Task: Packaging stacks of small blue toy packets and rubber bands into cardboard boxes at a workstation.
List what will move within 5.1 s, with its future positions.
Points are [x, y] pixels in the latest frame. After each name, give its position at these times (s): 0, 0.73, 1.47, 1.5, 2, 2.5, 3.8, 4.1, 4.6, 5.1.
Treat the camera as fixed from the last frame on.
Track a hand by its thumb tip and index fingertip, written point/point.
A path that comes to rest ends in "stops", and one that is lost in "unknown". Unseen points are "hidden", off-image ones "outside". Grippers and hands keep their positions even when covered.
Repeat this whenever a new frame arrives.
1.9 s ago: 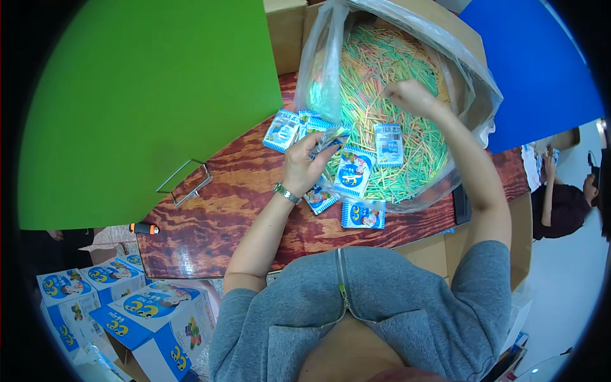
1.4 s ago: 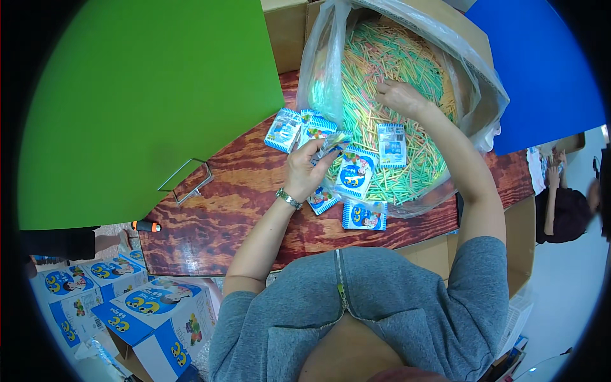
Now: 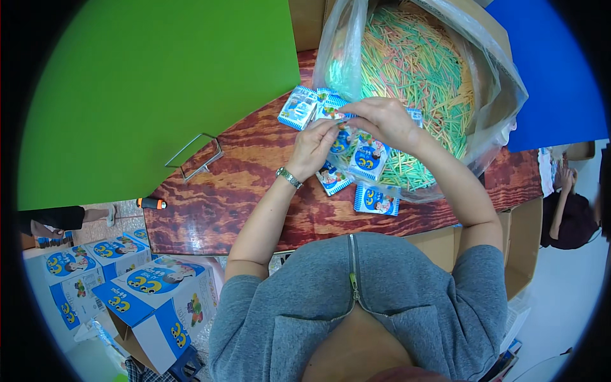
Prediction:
blue and white packet: [338, 136] [332, 127] [332, 111] [333, 110] [332, 97] stops
blue and white packet: [414, 118] [414, 118] [412, 131] [414, 131] [370, 116] [370, 112] [361, 123] [353, 123] [350, 121] [357, 100]
left hand: [336, 131]/[338, 126] [319, 127]/[318, 125] [334, 132]/[333, 125] [336, 131]/[334, 124] [357, 109]/[365, 115] [360, 112]/[360, 105] [358, 144]/[350, 140] [352, 145]/[346, 143] [352, 140]/[348, 136] [357, 115]/[344, 114]
right hand: [350, 128]/[344, 115] [338, 120]/[333, 99] [412, 120]/[415, 110] [413, 119]/[416, 110] [399, 146]/[391, 140] [382, 118]/[380, 95] [381, 19]/[385, 20] [370, 17]/[373, 6] [389, 10]/[393, 5] [398, 69]/[405, 78]

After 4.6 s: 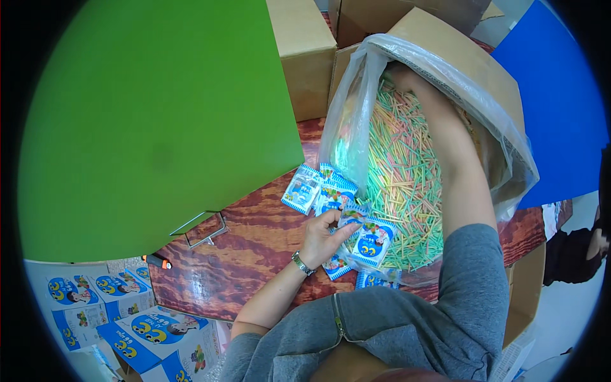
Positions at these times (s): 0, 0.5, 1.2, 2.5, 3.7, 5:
blue and white packet: [351, 220] [359, 202] [349, 213] [337, 219] [334, 200] [334, 200]
blue and white packet: hidden [371, 241] [371, 241] [371, 241] [379, 221] [354, 213]
bunch of colorful sticks: hidden [398, 153] [377, 189] hidden hidden hidden
left hand: [353, 227]/[349, 222] [358, 206]/[345, 204] [349, 212]/[337, 209] [328, 210]/[327, 200] [371, 225]/[362, 227] [352, 224]/[340, 225]
right hand: [392, 67]/[396, 60] [404, 163]/[409, 168] [389, 204]/[399, 193] [347, 212]/[342, 191] [380, 222]/[384, 211] [402, 74]/[403, 67]

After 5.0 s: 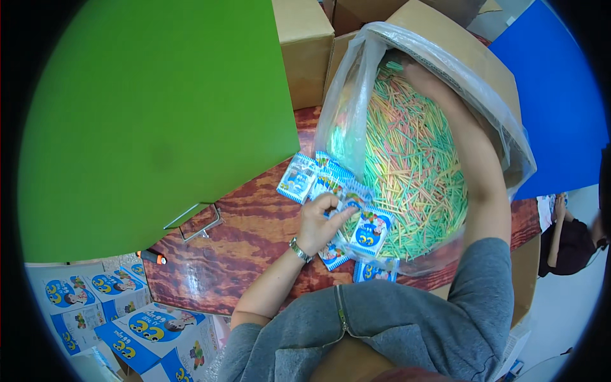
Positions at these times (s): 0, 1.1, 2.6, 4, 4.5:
blue and white packet: [353, 201] [352, 202] [334, 193] stops
blue and white packet: [370, 232] [370, 232] [373, 208] [348, 204] [357, 169]
bunch of colorful sticks: [394, 67] [366, 188] hidden hidden hidden
left hand: [351, 212]/[339, 212] [342, 198]/[338, 194] [367, 216]/[364, 209] [351, 215]/[345, 214] [353, 189]/[341, 188]
right hand: [402, 63]/[403, 56] [382, 206]/[385, 181] [382, 206]/[385, 198] [420, 86]/[419, 73] [410, 169]/[414, 165]

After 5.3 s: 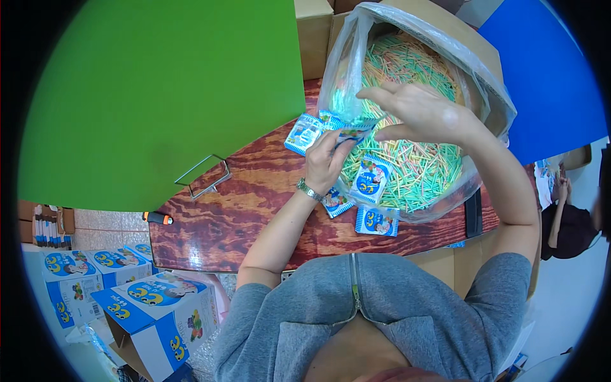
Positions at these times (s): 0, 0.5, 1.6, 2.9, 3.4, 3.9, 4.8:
blue and white packet: [354, 133] [335, 148] [339, 139] [339, 139] [339, 139] [339, 139] hidden
blue and white packet: [370, 179] [370, 179] [375, 159] [358, 134] [358, 117] [364, 122] [342, 136]
blue and white packet: hidden hidden hidden [370, 174] [370, 174] [370, 174] [366, 150]
bunch of colorful sticks: hidden hidden hidden [383, 39] [378, 94] hidden hidden
left hand: [351, 143]/[346, 135] [321, 147]/[320, 138] [367, 162]/[365, 163] [359, 143]/[351, 144] [357, 127]/[346, 124] [351, 129]/[349, 123] [367, 153]/[364, 136]
right hand: [381, 133]/[365, 97] [343, 145]/[338, 126] [381, 148]/[385, 140] [394, 29]/[397, 23] [390, 101]/[396, 96] [374, 110]/[371, 89] [373, 136]/[377, 131]

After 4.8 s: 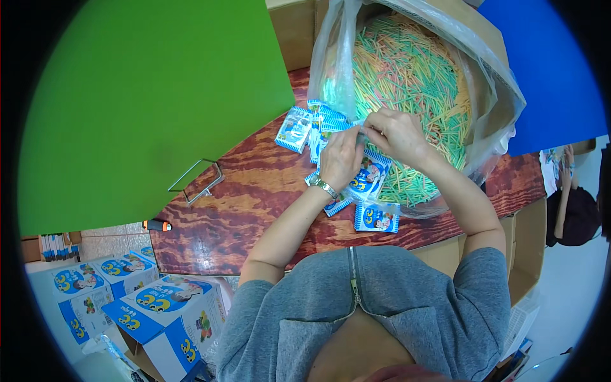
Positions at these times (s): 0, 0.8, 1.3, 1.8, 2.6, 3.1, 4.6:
blue and white packet: [361, 143] [336, 146] [334, 157] hidden hidden hidden hidden
blue and white packet: hidden [363, 176] [366, 168] [373, 152] [374, 123] [333, 94] [335, 38]
plastic-lined cardboard box of colorful sticks: [412, 97] [412, 97] [412, 97] [412, 97] [412, 97] [412, 97] [406, 118]
left hand: [362, 146]/[358, 128] [333, 144]/[328, 135] [328, 145]/[328, 138] [366, 151]/[363, 143] [372, 129]/[370, 133] [335, 102]/[330, 106] [327, 31]/[325, 32]
right hand: [367, 129]/[371, 123] [366, 151]/[372, 137] [386, 149]/[387, 144] [398, 137]/[397, 136] [378, 120]/[381, 113] [379, 88]/[374, 81] [504, 119]/[501, 86]

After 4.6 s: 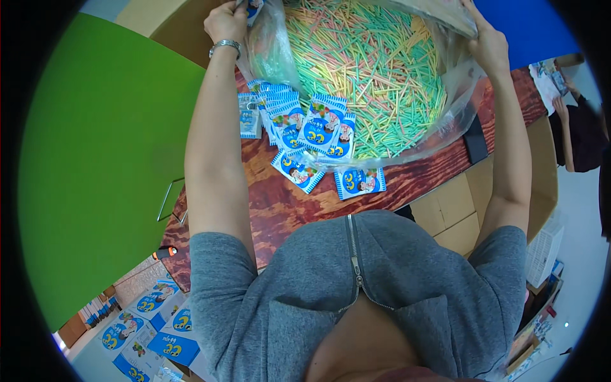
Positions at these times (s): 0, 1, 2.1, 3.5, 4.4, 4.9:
blue and white packet: [251, 10] [251, 34] [253, 47] [224, 65] [261, 99] [326, 139]
plastic-lined cardboard box of colorful sticks: [363, 62] [362, 77] [365, 87] [360, 78] stops
left hand: [242, 6]/[240, 8] [243, 28]/[236, 27] [245, 43]/[240, 44] [220, 69]/[210, 64] [263, 103]/[270, 99] [323, 148]/[325, 150]
right hand: [478, 36]/outside [485, 63]/[468, 24] [488, 76]/[477, 38] [513, 91]/[535, 68] [259, 61]/[248, 45] [323, 139]/[326, 128]

